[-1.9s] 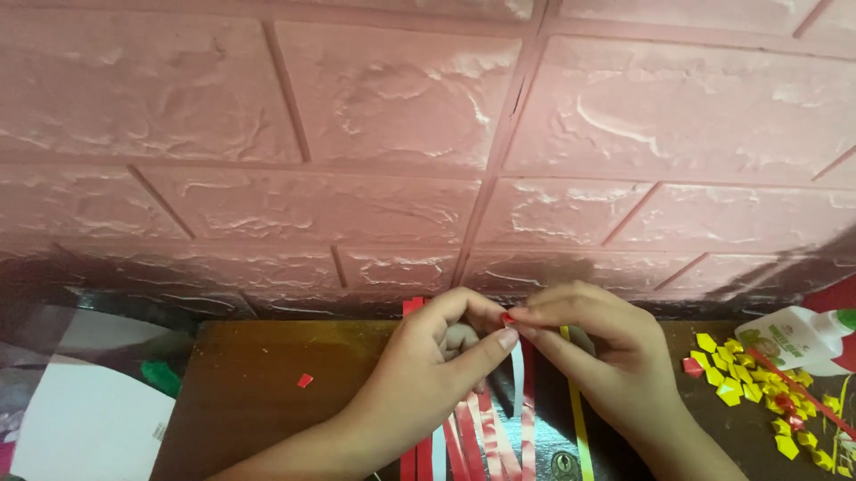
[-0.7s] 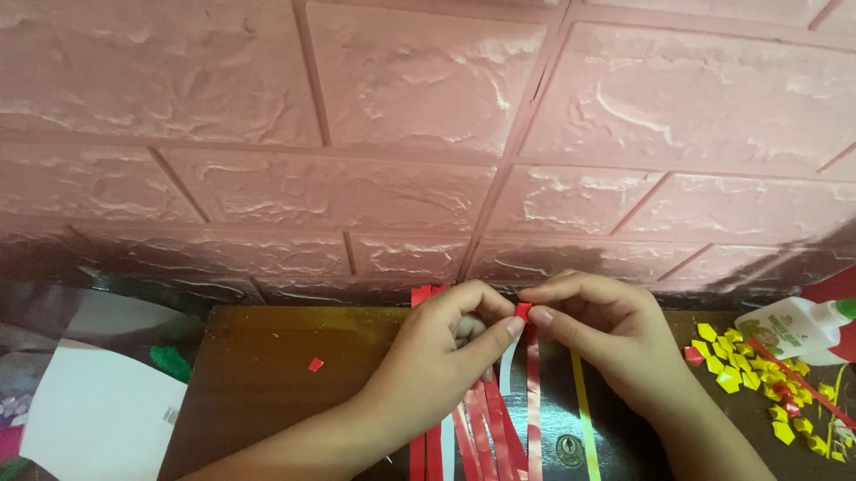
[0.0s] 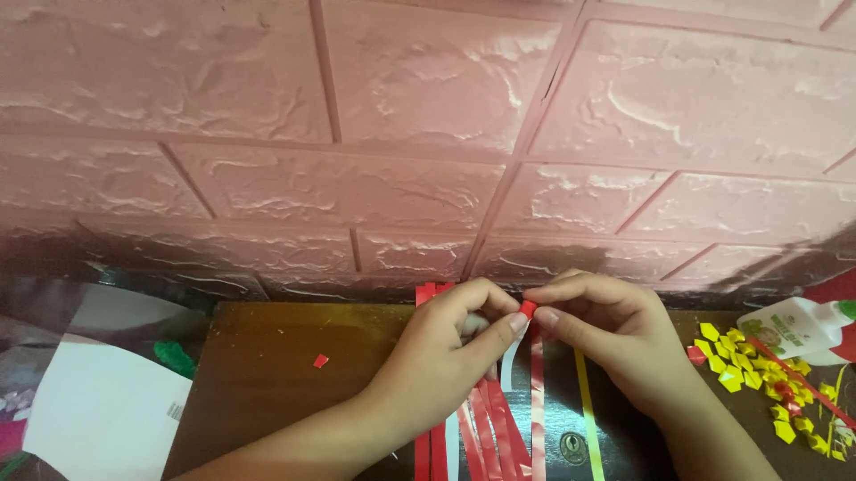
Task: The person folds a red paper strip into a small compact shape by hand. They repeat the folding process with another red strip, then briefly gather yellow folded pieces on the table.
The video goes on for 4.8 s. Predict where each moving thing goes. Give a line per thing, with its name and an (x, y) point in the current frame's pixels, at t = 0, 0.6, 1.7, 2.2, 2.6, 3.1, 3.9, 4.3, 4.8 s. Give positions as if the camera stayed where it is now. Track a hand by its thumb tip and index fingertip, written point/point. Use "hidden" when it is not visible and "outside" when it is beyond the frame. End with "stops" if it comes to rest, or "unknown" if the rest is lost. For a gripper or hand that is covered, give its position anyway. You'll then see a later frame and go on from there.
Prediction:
right hand: (540, 321)/(525, 299) (537, 327)/(525, 301) (542, 314)/(548, 328) (542, 326)/(538, 318) (539, 331)/(530, 318) (539, 329)/(529, 313) (545, 323)/(535, 295) stops

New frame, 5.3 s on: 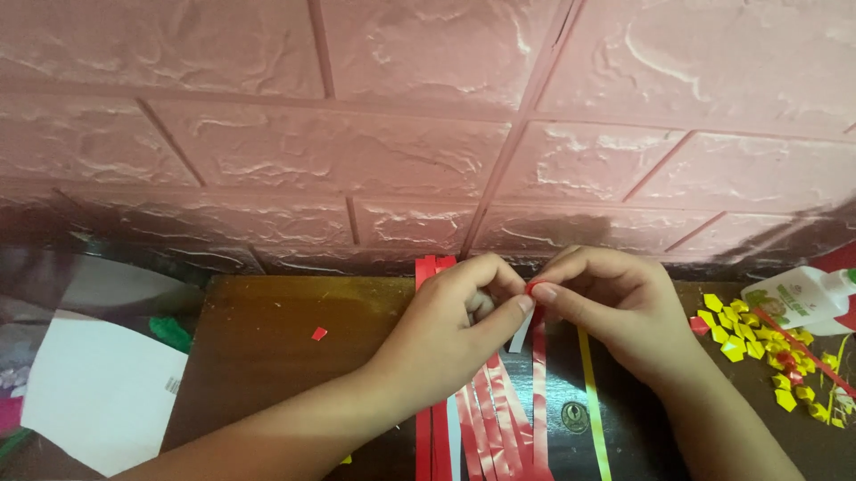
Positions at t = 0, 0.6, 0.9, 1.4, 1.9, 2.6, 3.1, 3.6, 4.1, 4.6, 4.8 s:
left hand: (530, 303)/(519, 314) (527, 297)/(512, 319) (522, 291)/(509, 312) (525, 288)/(523, 293) (525, 290)/(524, 305) (534, 308)/(521, 319) (531, 300)/(525, 311) (528, 297)/(526, 304) (526, 287)/(518, 304) stops
right hand: (539, 296)/(539, 294) (537, 302)/(532, 293) (534, 303)/(522, 284) (537, 293)/(523, 272) (547, 283)/(533, 273) (542, 288)/(549, 304) (543, 299)/(535, 291) (543, 302)/(538, 293) (538, 301)/(533, 287) stops

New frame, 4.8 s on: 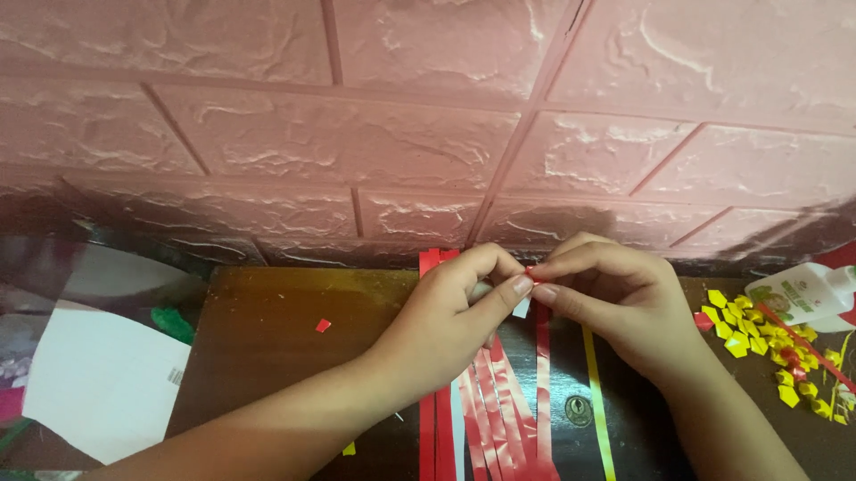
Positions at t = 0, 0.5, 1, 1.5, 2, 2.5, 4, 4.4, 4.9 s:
left hand: (528, 280)/(521, 303) (535, 291)/(520, 311) (539, 301)/(522, 313) (540, 301)/(527, 313) (537, 299)/(521, 311) (529, 292)/(521, 304) stops
right hand: (539, 297)/(533, 277) (546, 281)/(553, 299) (546, 284)/(553, 301) (547, 283)/(551, 300) (547, 287)/(549, 285) (548, 283)/(551, 285) (540, 291)/(532, 264) (539, 292)/(536, 266) (539, 295)/(563, 299)

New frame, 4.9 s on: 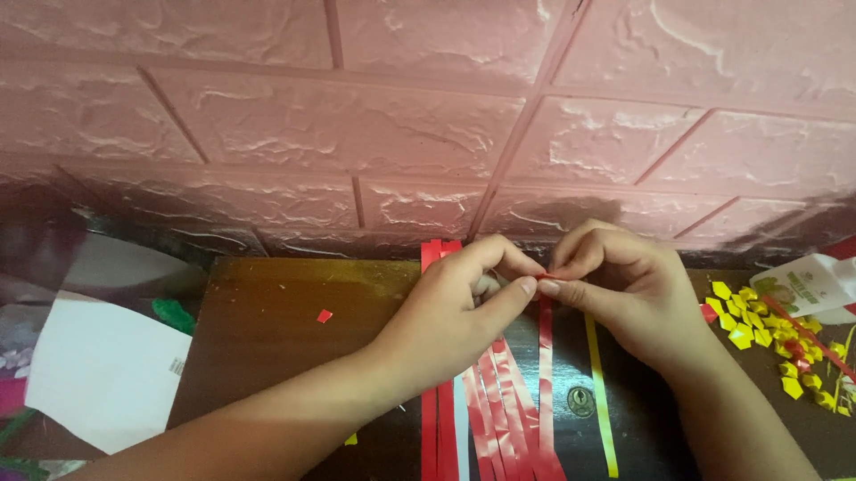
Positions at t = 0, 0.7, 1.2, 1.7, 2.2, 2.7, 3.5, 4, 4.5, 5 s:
right hand: (543, 289)/(567, 293) (553, 281)/(566, 292) (554, 282)/(547, 262) (554, 281)/(551, 262) (558, 276)/(549, 261) (560, 274)/(556, 245) (552, 288)/(544, 269) (548, 292)/(538, 274) (544, 291)/(535, 264) (540, 292)/(545, 268)

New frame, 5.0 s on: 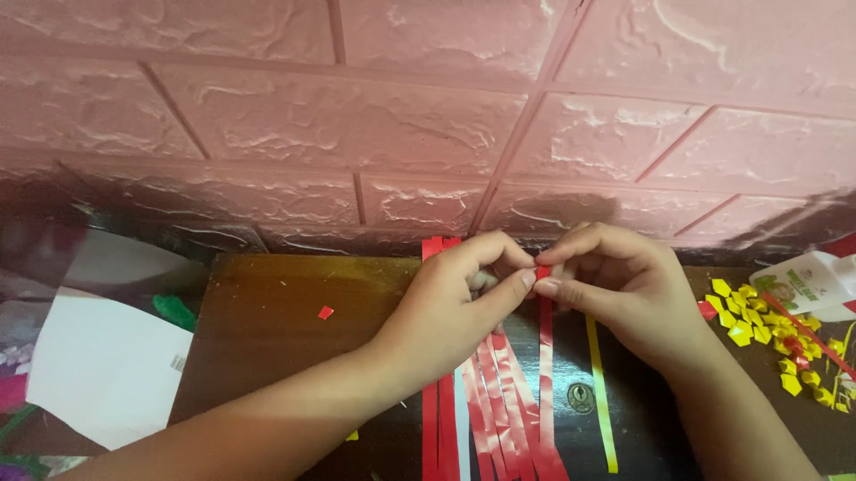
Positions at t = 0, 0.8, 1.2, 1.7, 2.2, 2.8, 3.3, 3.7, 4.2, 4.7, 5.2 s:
red paper strip folded into a pentagon: (543, 271) (543, 276) (542, 275) (552, 268) (546, 265) (535, 254) (535, 260) (533, 263) stops
left hand: (533, 276)/(527, 288) (533, 277)/(532, 291) (532, 277)/(530, 289) (542, 273)/(540, 277) (538, 270)/(538, 276) (532, 268)/(541, 262) (532, 271)/(543, 256) (527, 271)/(544, 256) (529, 278)/(540, 249) (529, 278)/(535, 255) (535, 281)/(542, 262)
right hand: (540, 290)/(545, 266) (545, 285)/(555, 279) (548, 283)/(554, 279) (557, 272)/(565, 267) (551, 280)/(556, 273) (547, 273)/(549, 267) (547, 274)/(548, 270) (547, 277)/(541, 268) (544, 280)/(541, 268) (544, 280)/(538, 263) (551, 271)/(552, 270)

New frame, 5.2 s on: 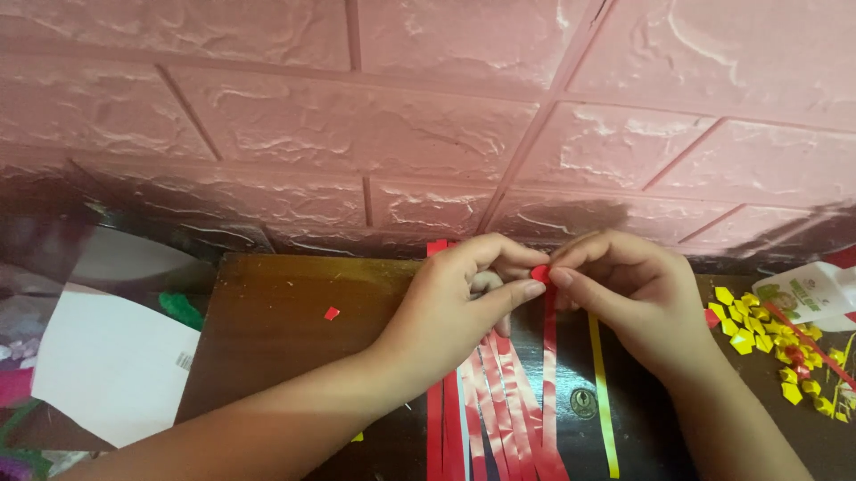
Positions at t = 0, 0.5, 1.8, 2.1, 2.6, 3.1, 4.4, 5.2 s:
left hand: (540, 288)/(548, 268) (542, 290)/(545, 275) (548, 290)/(549, 274) (549, 292)/(551, 277) (552, 295)/(544, 284) (552, 292)/(531, 281) (556, 296)/(558, 284) (557, 287)/(545, 239)
right hand: (557, 277)/(558, 277) (558, 270)/(563, 271) (556, 271)/(557, 251) (555, 275)/(557, 250) (550, 279)/(558, 251) (550, 275)/(553, 296) (556, 279)/(565, 307) (563, 275)/(567, 299)

